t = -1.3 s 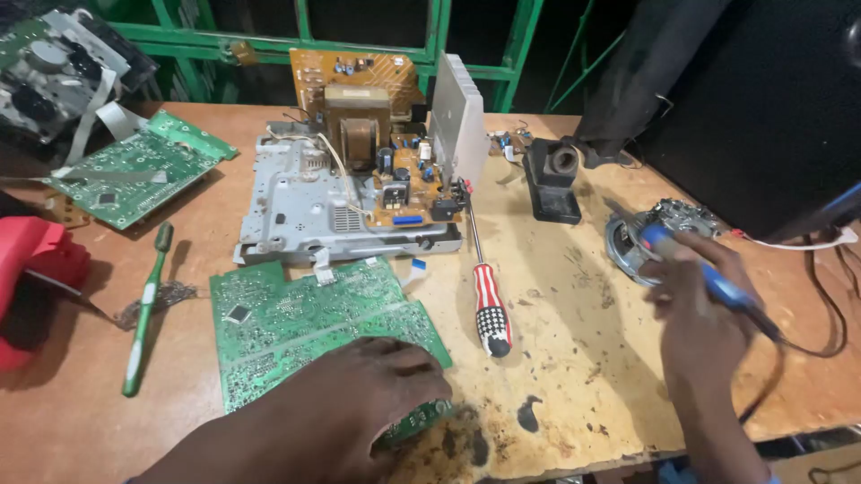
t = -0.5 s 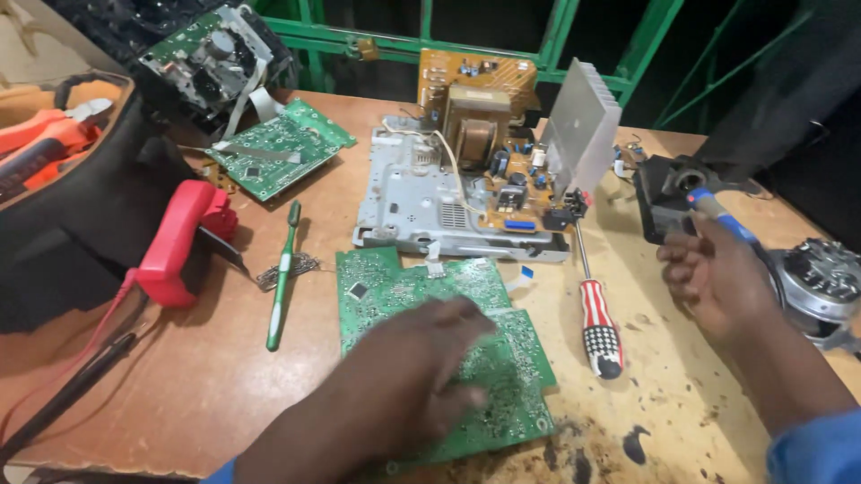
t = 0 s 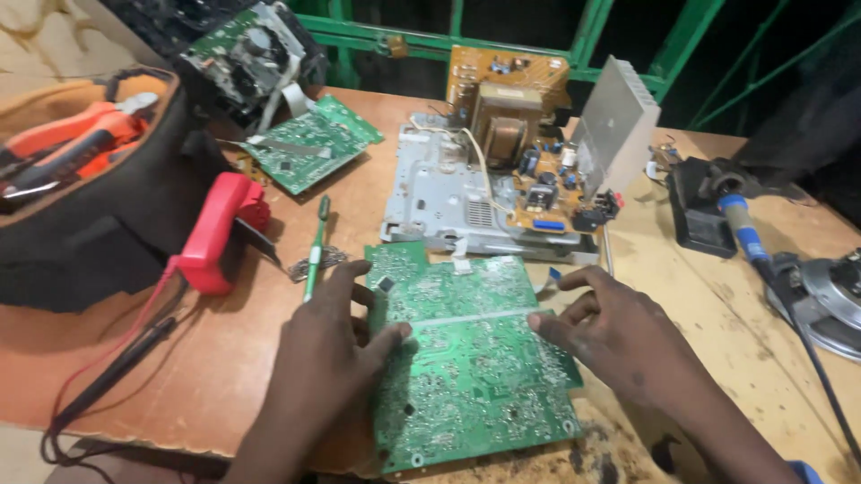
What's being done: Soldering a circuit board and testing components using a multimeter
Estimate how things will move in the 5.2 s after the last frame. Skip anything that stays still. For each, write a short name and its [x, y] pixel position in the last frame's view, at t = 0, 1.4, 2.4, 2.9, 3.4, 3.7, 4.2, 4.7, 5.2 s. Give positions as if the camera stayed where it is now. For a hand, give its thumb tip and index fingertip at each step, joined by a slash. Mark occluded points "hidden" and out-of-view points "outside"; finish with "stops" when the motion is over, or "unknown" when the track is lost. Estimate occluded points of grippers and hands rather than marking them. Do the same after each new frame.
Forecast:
large green circuit board: [471, 356] [429, 296] [431, 284] stops
red multimeter: [222, 231] [218, 221] [252, 238] [273, 251] [276, 243] [266, 263] [309, 228] [287, 218] [259, 236]
green and white toothbrush: [316, 250] [316, 250] [329, 202] [277, 214] stops
left hand: [403, 333]/[372, 273] [247, 251]/[186, 203] [278, 299]/[254, 266] [281, 322]/[286, 313] [303, 334]/[305, 288] [235, 298]/[217, 264] [296, 277]/[279, 229] [242, 244]/[220, 235] [231, 230]/[241, 216]
right hand: [528, 311]/[558, 289] [466, 256]/[472, 250] [337, 223]/[341, 211] [315, 184]/[310, 208] [295, 230]/[294, 206] [290, 243]/[285, 214] [268, 188]/[282, 210] [237, 197]/[304, 187] [252, 236]/[283, 165]

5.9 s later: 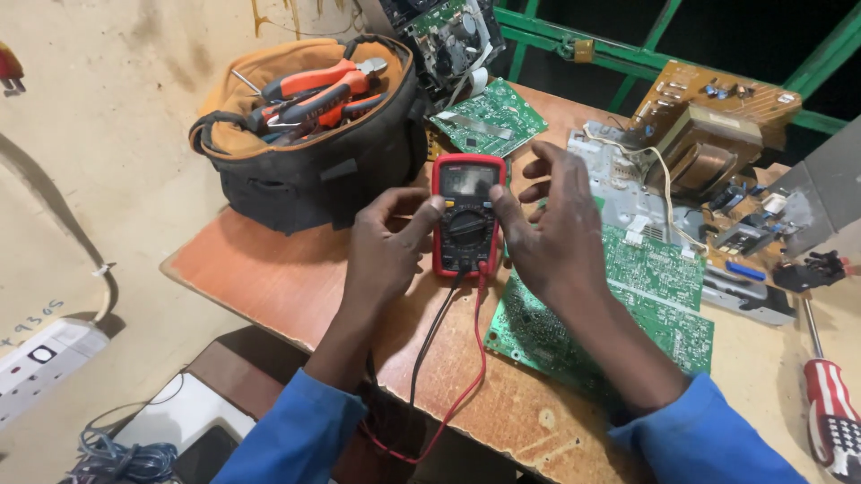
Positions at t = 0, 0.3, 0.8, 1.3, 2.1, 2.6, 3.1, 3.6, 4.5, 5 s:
red multimeter: [468, 216] [503, 211] stops
black test probe with lead: hidden hidden hidden hidden [401, 343] [424, 361] hidden hidden hidden [523, 386]
left hand: [443, 199]/[435, 197] [393, 187]/[402, 193] [405, 222]/[425, 240] [463, 225]/[482, 256] [460, 240]/[520, 249] [524, 261]/[517, 294] [379, 159]/[412, 147] [362, 143]/[401, 136] [381, 148]/[421, 148] [316, 195]/[336, 205]
right hand: [496, 191]/[538, 147] [466, 468]/[411, 400] [449, 342]/[411, 299] [532, 214]/[557, 201] [530, 225]/[511, 259] [526, 221]/[531, 264] [529, 376]/[516, 404] [541, 279]/[509, 270] [490, 335]/[505, 365] outside

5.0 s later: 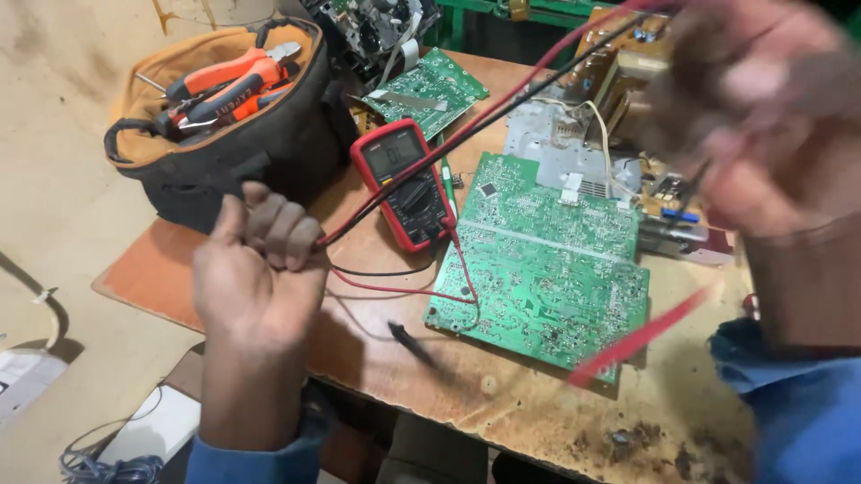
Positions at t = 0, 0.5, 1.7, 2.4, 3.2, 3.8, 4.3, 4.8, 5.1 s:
red test probe with lead: [639, 336] [659, 178] [633, 219] [535, 116] [569, 144] [605, 210] [681, 235] [634, 258] [660, 249]
black test probe with lead: [417, 350] [514, 329] [526, 324] [490, 290] [486, 214] [520, 195] [518, 201] [493, 202] [487, 188]
left hand: [236, 186]/[254, 194] [369, 382]/[402, 380] [534, 245]/[548, 192] [552, 175]/[528, 190] [477, 90]/[473, 101] [540, 195]/[559, 171] [546, 195]/[573, 179] [512, 191]/[526, 177] [509, 176]/[527, 164]
right hand: [738, 83]/[721, 70] outside outside [541, 139]/[528, 112] [515, 172]/[527, 155] [534, 196]/[523, 173] [724, 215]/[643, 218] [600, 245]/[609, 225] [598, 259]/[633, 227]

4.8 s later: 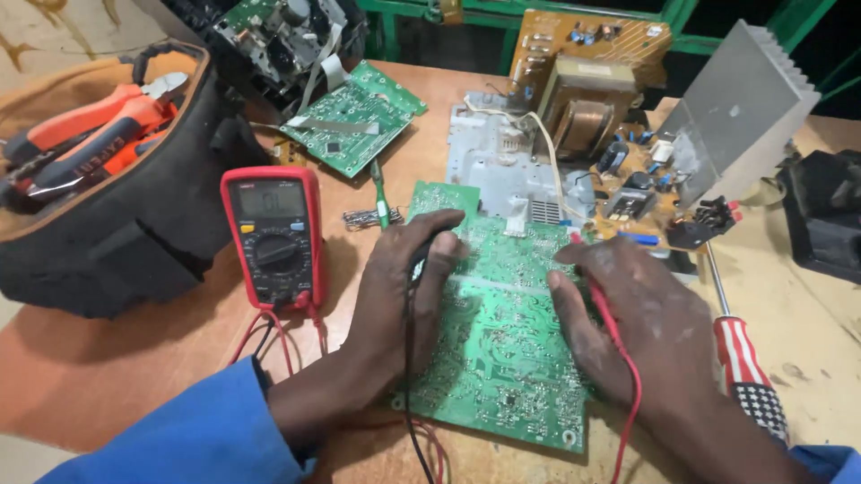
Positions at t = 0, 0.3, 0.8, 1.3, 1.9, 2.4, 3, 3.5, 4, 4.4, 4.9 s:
large green circuit board: [498, 323] [496, 302] [553, 303] [542, 304] [527, 306] [529, 341] [526, 353] stops
red test probe with lead: [596, 293] [623, 276] [682, 251] [661, 267] [669, 238] [678, 227] [745, 248] [609, 299] [603, 301] [606, 296] [627, 291]
black test probe with lead: [428, 249] [415, 239] [448, 256] [449, 265] [425, 247] [432, 266] [452, 274] [494, 275] [494, 280] [494, 274] [487, 274]
left hand: [447, 237]/[465, 213] [437, 227]/[461, 201] [474, 259]/[488, 229] [478, 260]/[496, 250] [441, 230]/[471, 238] [446, 248]/[476, 279] [481, 278]/[499, 267] [530, 286]/[544, 276] [523, 292]/[541, 279] [519, 286]/[537, 260] [515, 279]/[533, 259]
right hand: [556, 282]/[565, 255] [558, 292]/[592, 251] [626, 235]/[642, 223] [616, 246]/[623, 227] [637, 291]/[650, 214] [632, 270]/[662, 207] [693, 217]/[673, 221] [581, 284]/[551, 267] [576, 292]/[555, 256] [579, 280]/[552, 249] [602, 274]/[570, 252]

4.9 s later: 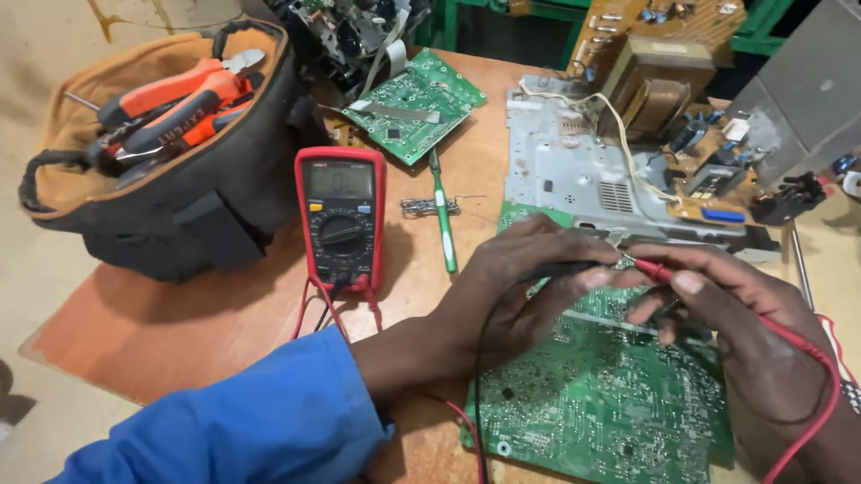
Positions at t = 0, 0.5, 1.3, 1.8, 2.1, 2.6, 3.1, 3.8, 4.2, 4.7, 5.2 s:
red test probe with lead: [706, 296] [707, 301] [697, 311] [681, 325] [678, 326] [673, 326] [667, 325] [668, 320] [762, 288] [778, 292] [765, 297]
black test probe with lead: [562, 269] [564, 268] [554, 258] [558, 268] [559, 269] [554, 268] [553, 268] [554, 270] [557, 269] [549, 245] [590, 275]
left hand: [596, 275]/[614, 255] [598, 277]/[615, 257] [591, 267]/[594, 261] [593, 283]/[599, 265] [592, 283]/[600, 266] [586, 281]/[596, 267] [586, 279]/[595, 268] [589, 279]/[600, 271] [588, 279]/[598, 268] [585, 257]/[591, 242] [611, 288]/[628, 268]
right hand: [679, 276]/[637, 253] [675, 277]/[636, 254] [655, 303]/[656, 290] [646, 317]/[646, 305] [645, 321]/[644, 303] [639, 323]/[640, 302] [635, 314]/[630, 299] [638, 309]/[633, 301] [702, 273]/[702, 265] [722, 272]/[723, 268] [716, 288]/[714, 291]

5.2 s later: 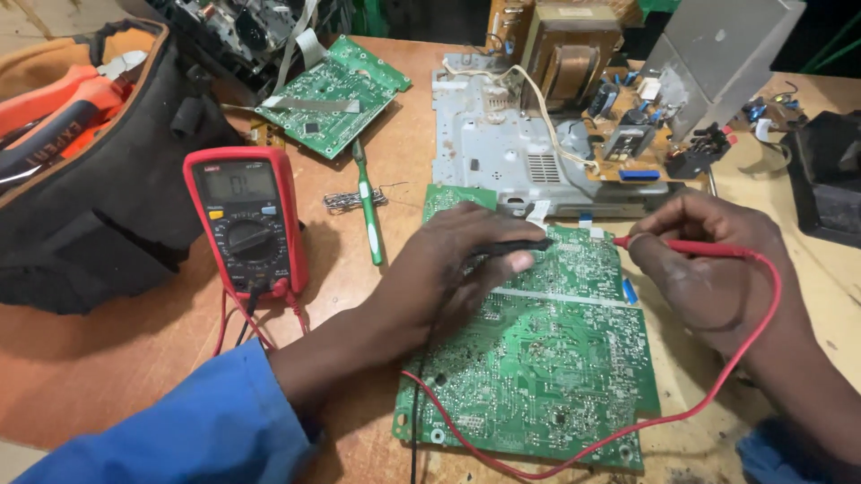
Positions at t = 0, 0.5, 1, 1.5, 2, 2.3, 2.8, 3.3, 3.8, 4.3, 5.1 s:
red test probe with lead: [683, 247] [693, 241] [686, 248] [681, 253] [614, 272] [581, 283] [577, 282] stops
black test probe with lead: [509, 247] [546, 251] [544, 252] [543, 251] [446, 212] [431, 251] [429, 246] stops
left hand: [528, 257]/[544, 235] [566, 260]/[587, 239] [563, 261]/[583, 242] [562, 261]/[583, 244] [464, 221]/[484, 210] [457, 261]/[470, 236] [454, 255]/[465, 239] [455, 257]/[468, 241] [454, 252]/[467, 243] stops
right hand: [639, 245]/[638, 248] [644, 233]/[645, 241] [636, 238]/[639, 246] [629, 244]/[631, 248] [568, 278]/[560, 263] [553, 287]/[533, 259] [550, 291]/[530, 254] stops

